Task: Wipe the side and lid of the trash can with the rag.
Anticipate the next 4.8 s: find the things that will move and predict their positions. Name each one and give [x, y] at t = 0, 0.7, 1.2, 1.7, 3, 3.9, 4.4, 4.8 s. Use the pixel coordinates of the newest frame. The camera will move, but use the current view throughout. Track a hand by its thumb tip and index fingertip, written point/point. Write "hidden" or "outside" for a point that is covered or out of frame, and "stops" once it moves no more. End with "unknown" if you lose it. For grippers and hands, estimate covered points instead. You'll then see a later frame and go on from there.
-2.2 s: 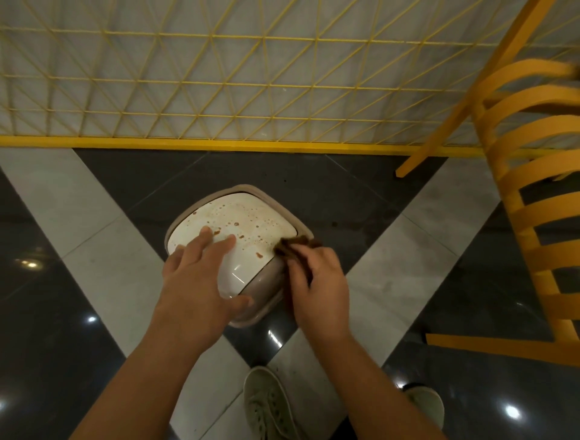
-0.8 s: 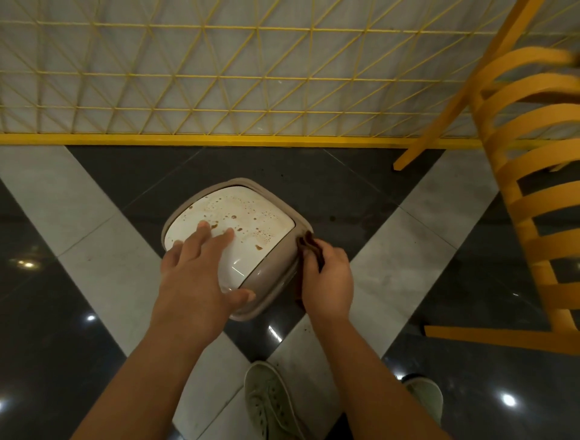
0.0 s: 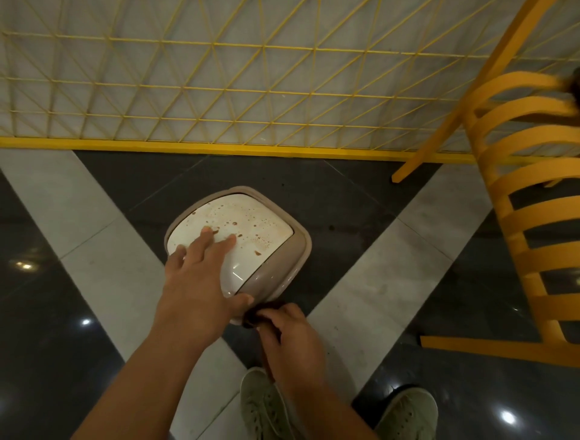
beige trash can with white swing lid: [238, 253] [237, 252] [268, 263] [267, 263] [268, 259] stops
dark brown rag: [260, 324] [317, 314] [318, 349] [300, 332] [297, 338] [309, 313] [268, 272] [245, 249]
left hand: [252, 293]/[229, 228] [223, 291]/[225, 230] [254, 299]/[219, 229] [254, 295]/[219, 231] [255, 292]/[219, 229] [253, 289]/[217, 227] [250, 288]/[217, 226] [243, 283]/[218, 224]
right hand: [260, 319]/[255, 307] [301, 271]/[302, 282] [321, 328]/[327, 320] [292, 324]/[293, 310] [293, 327]/[295, 317] [306, 305]/[308, 291] [265, 288]/[259, 272] [243, 267]/[239, 249]

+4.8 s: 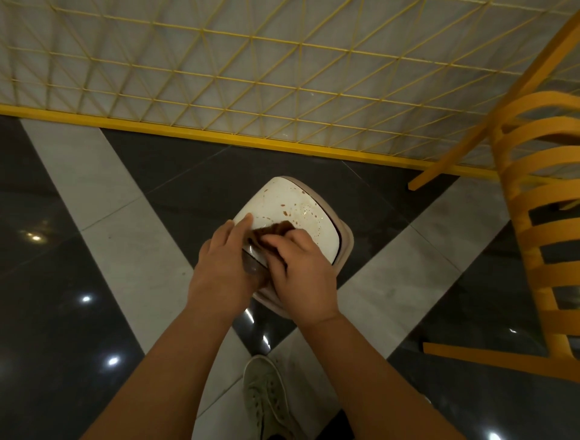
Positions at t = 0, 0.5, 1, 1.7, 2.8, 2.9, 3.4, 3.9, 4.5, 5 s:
beige trash can with white swing lid: [289, 246] [289, 245] [290, 245] [312, 268] [313, 270] [312, 269] [314, 267] [317, 270] [321, 272] [323, 274]
dark brown rag: [272, 236] [276, 238] [306, 250] [323, 311] [346, 271] [350, 252] [351, 248] [354, 288] [369, 324] [358, 320]
left hand: [266, 269]/[247, 210] [266, 270]/[246, 211] [269, 276]/[245, 211] [293, 274]/[285, 216] [292, 287]/[283, 221] [294, 286]/[284, 220] [296, 285]/[285, 220] [292, 285]/[285, 221] [301, 272]/[283, 219] [300, 267]/[286, 220]
right hand: [269, 253]/[265, 236] [276, 254]/[272, 238] [300, 262]/[297, 249] [315, 308]/[310, 291] [339, 275]/[336, 256] [350, 250]/[352, 232] [350, 247]/[349, 230] [350, 290]/[349, 272] [379, 310]/[386, 296] [357, 315]/[354, 298]

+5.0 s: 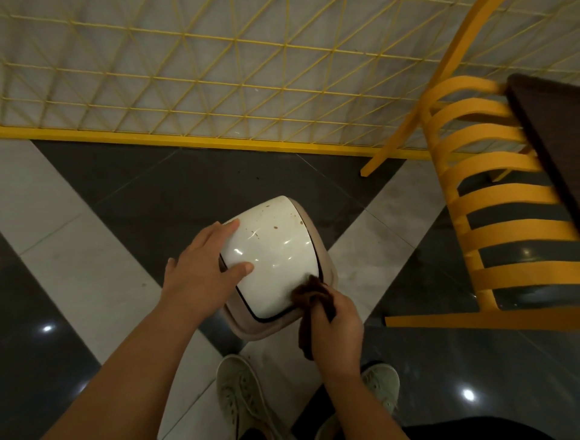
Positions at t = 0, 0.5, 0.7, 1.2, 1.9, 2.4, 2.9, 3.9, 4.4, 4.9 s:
beige trash can with white swing lid: [274, 266] [260, 264] [257, 270] [254, 271] [252, 266] [253, 267] [248, 248] [238, 250] stops
dark brown rag: [311, 305] [288, 341] [334, 315] [310, 281] [296, 236] [310, 251] [293, 308] [309, 241] [301, 310] [295, 219]
left hand: [249, 261]/[232, 217] [230, 253]/[223, 196] [231, 255]/[220, 198] [253, 274]/[234, 213] [252, 268]/[228, 208] [252, 269]/[229, 210] [237, 247]/[228, 184] [266, 262]/[261, 198] stops
right hand: [310, 300]/[306, 284] [291, 347]/[281, 331] [335, 312]/[339, 294] [305, 290]/[303, 272] [297, 243]/[293, 226] [311, 252]/[312, 234] [291, 309]/[289, 291] [311, 226]/[303, 228] [300, 301]/[301, 287] [295, 222]/[293, 202]

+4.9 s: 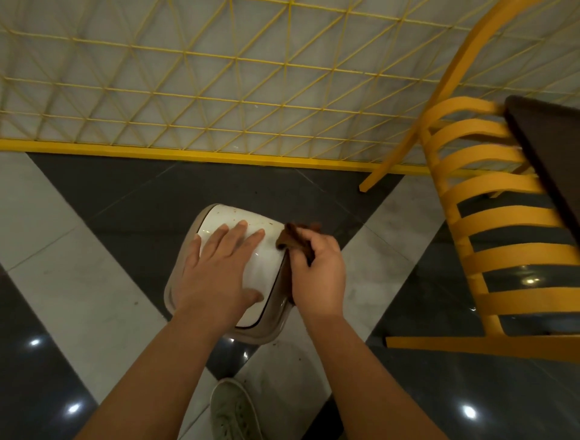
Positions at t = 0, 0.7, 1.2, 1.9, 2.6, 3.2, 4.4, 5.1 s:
beige trash can with white swing lid: [236, 274] [236, 274] [240, 269] [238, 269] [237, 268] [247, 269] [253, 272] [254, 275]
dark brown rag: [295, 241] [281, 285] [287, 257] [278, 283] [293, 305] [307, 325] [235, 296] [290, 316]
left hand: [265, 283]/[260, 218] [266, 283]/[257, 219] [265, 278]/[257, 215] [265, 275]/[255, 216] [262, 279]/[254, 215] [284, 266]/[265, 210] [214, 253]/[213, 218] [221, 254]/[213, 214]
right hand: [295, 245]/[292, 224] [282, 297]/[272, 276] [286, 267]/[284, 247] [278, 291]/[273, 272] [293, 289]/[288, 280] [308, 308]/[312, 296] [233, 317]/[229, 298] [294, 322]/[284, 305]

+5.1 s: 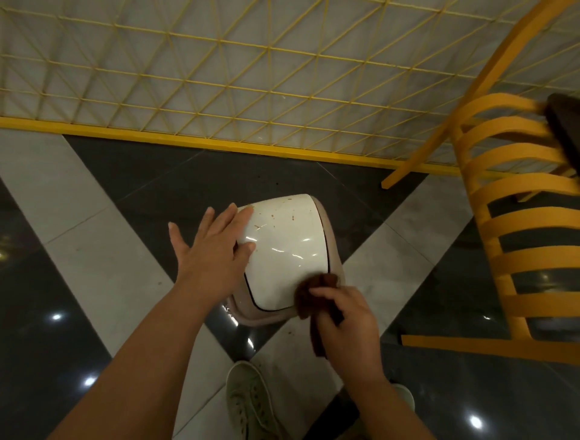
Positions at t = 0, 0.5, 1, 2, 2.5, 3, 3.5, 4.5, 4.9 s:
beige trash can with white swing lid: [282, 259] [278, 259] [261, 270] [252, 270] [254, 267] [244, 274] [243, 270] stops
dark brown rag: [315, 301] [343, 245] [326, 309] [305, 230] [281, 218] [325, 303] [315, 285] [299, 257] [305, 258]
left hand: [251, 237]/[246, 198] [234, 255]/[228, 256] [230, 236]/[209, 197] [298, 284]/[239, 203] [297, 284]/[244, 200] [275, 308]/[225, 208] [270, 307]/[228, 205] [280, 277]/[226, 204] [278, 277]/[228, 202]
right hand: [318, 308]/[310, 290] [346, 237]/[346, 221] [328, 305]/[323, 284] [310, 238]/[300, 221] [289, 224]/[275, 212] [322, 291]/[316, 277] [313, 284]/[305, 270] [301, 266]/[293, 249] [302, 252]/[298, 244]

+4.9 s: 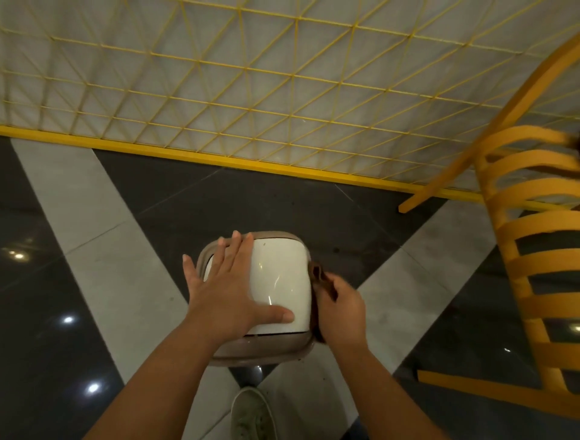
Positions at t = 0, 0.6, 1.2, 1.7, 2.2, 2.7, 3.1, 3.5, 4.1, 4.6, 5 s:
beige trash can with white swing lid: [256, 297] [243, 300] [240, 299] [231, 293] [224, 300] [240, 296] [241, 294] [240, 280] [233, 275] [245, 304] [245, 305]
dark brown rag: [320, 287] [316, 334] [300, 243] [280, 239] [312, 339] [262, 260] [258, 256] [316, 328] [275, 232] [274, 322] [282, 268]
left hand: [292, 307]/[246, 227] [282, 318]/[209, 262] [270, 331]/[198, 286] [249, 334]/[187, 268] [230, 353]/[184, 265] [244, 327]/[209, 262] [244, 327]/[210, 263] [223, 304]/[182, 250] [272, 297]/[190, 242] [229, 284]/[187, 245] [218, 274]/[192, 248]
right hand: [317, 280]/[313, 271] [315, 332]/[312, 311] [302, 251]/[295, 233] [286, 234]/[276, 225] [304, 320]/[295, 305] [273, 276]/[258, 256] [268, 267]/[252, 251] [308, 320]/[297, 309] [276, 246]/[270, 228] [270, 340]/[262, 316] [284, 281]/[277, 263]

